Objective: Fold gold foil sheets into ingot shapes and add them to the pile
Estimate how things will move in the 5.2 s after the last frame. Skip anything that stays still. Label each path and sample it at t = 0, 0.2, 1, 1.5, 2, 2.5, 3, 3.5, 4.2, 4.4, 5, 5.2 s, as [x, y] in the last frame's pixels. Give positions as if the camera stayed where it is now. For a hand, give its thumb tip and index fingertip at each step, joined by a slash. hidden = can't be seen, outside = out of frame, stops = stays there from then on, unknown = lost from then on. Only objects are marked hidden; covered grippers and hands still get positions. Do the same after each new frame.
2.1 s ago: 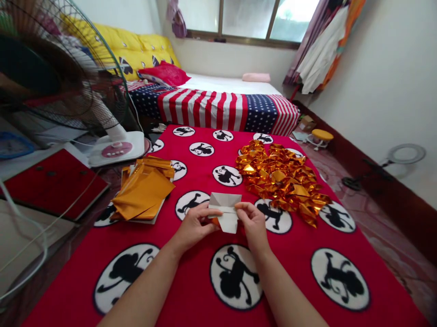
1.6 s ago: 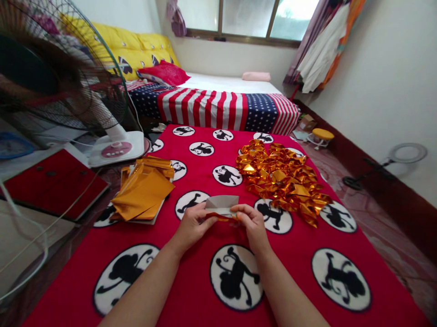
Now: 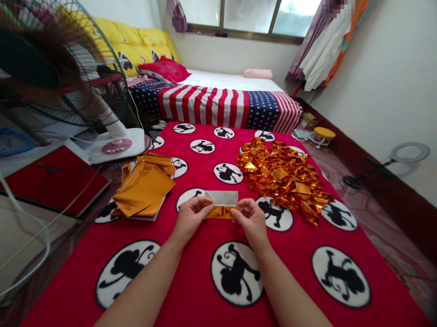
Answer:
left hand: [215, 207]/[212, 203] [216, 206]/[212, 201] [219, 217]/[217, 206] [218, 211]/[220, 209] [216, 210]/[216, 212] [216, 213]/[212, 209] [215, 213]/[212, 209] [213, 215]/[216, 209] [212, 215]/[216, 214] [213, 213]/[217, 216] [211, 211]/[209, 213] [210, 212]/[208, 212]
right hand: [231, 209]/[239, 207] [232, 209]/[238, 203] [232, 213]/[232, 211] [233, 209]/[234, 214] [231, 212]/[233, 216] [232, 206]/[231, 208] [231, 210]/[233, 211] [227, 215]/[228, 206] [232, 222]/[226, 225] [231, 221]/[225, 223] [228, 214]/[232, 220] [230, 212]/[232, 218]

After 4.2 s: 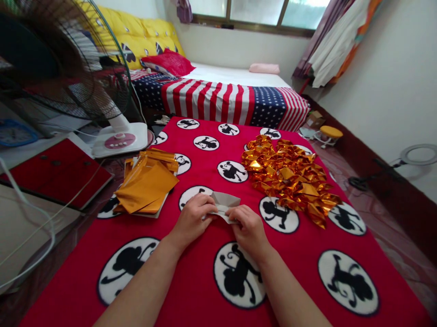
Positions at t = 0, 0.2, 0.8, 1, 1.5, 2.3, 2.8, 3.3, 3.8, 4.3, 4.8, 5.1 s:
left hand: [216, 213]/[220, 213] [217, 212]/[220, 215] [214, 209]/[213, 212] [213, 211]/[212, 211] [211, 206]/[211, 206] [210, 208]/[210, 206] [208, 206]/[207, 205] [207, 207]/[202, 204] [208, 207]/[210, 206] [210, 210]/[212, 206] [209, 213]/[213, 206] [212, 207]/[213, 205]
right hand: [236, 222]/[230, 225] [235, 221]/[229, 222] [232, 213]/[236, 219] [234, 211]/[236, 217] [239, 209]/[238, 215] [237, 207]/[240, 215] [237, 207]/[239, 214] [235, 207]/[239, 214] [235, 207]/[239, 213] [235, 209]/[232, 208] [235, 211]/[232, 208] [235, 205]/[234, 208]

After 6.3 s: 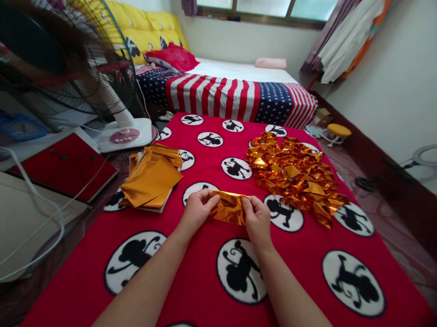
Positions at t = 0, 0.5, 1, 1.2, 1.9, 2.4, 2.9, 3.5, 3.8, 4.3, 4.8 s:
folded gold foil sheet: [229, 207] [228, 207] [226, 198] [227, 193] [225, 201] stops
left hand: [223, 198]/[220, 200] [217, 195]/[217, 198] [210, 192]/[215, 192] [211, 195]/[217, 198] [215, 206]/[214, 199] [215, 202]/[212, 203] [215, 200]/[212, 203] [214, 200]/[212, 201] [214, 199]/[217, 201] [224, 205]/[217, 201] [213, 206]/[216, 201]
right hand: [245, 199]/[243, 210] [244, 199]/[239, 202] [245, 198]/[237, 199] [247, 197]/[238, 199] [238, 206]/[238, 203] [237, 204]/[238, 207] [238, 203]/[237, 205] [237, 202]/[238, 205] [236, 202]/[236, 204] [231, 204]/[236, 204] [239, 209]/[237, 204]

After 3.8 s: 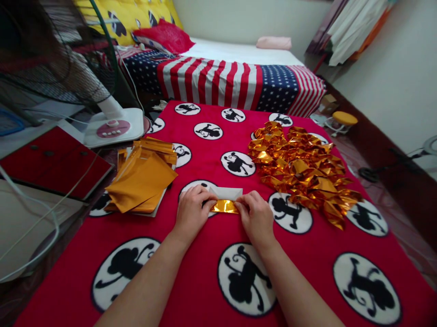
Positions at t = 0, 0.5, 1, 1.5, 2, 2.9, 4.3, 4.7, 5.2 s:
left hand: [214, 200]/[217, 201] [225, 206]/[217, 202] [213, 207]/[216, 201] [215, 208]/[216, 201] [213, 204]/[216, 201] [210, 199]/[210, 201] [225, 225]/[225, 201] stops
right hand: [238, 202]/[239, 204] [233, 204]/[238, 204] [242, 209]/[239, 204] [241, 211]/[239, 205] [242, 209]/[239, 204] [200, 222]/[210, 194] [229, 228]/[219, 202] [236, 227]/[233, 206] [236, 226]/[234, 205]

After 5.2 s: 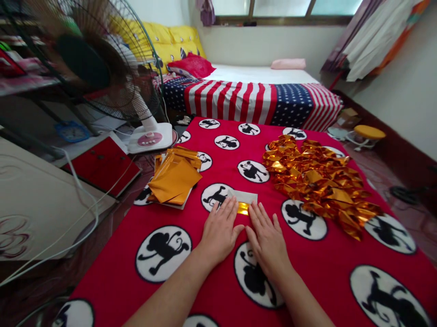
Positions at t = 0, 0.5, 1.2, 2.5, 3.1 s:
left hand: [243, 225]/[239, 203] [239, 222]/[239, 202] [236, 222]/[238, 203] [230, 208]/[226, 195] [230, 212]/[229, 203]
right hand: [251, 225]/[249, 206] [245, 228]/[252, 206] [224, 229]/[232, 201] [255, 220]/[258, 201] [248, 212]/[249, 203]

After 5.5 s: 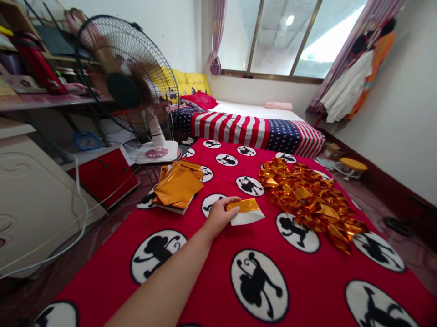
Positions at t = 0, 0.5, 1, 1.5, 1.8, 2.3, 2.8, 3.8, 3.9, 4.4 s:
folded gold foil sheet: [245, 212] [245, 211] [245, 212] [248, 216] [250, 217] [251, 214] [251, 213] [250, 210] [251, 212] [253, 246]
left hand: [241, 209]/[241, 200] [241, 209]/[241, 201] [243, 210]/[239, 197] [241, 204]/[238, 199] [242, 208]/[241, 206] [244, 211]/[244, 209] [244, 213]/[244, 210] [244, 210]/[243, 208] [244, 209]/[244, 209] [248, 224]/[248, 212]

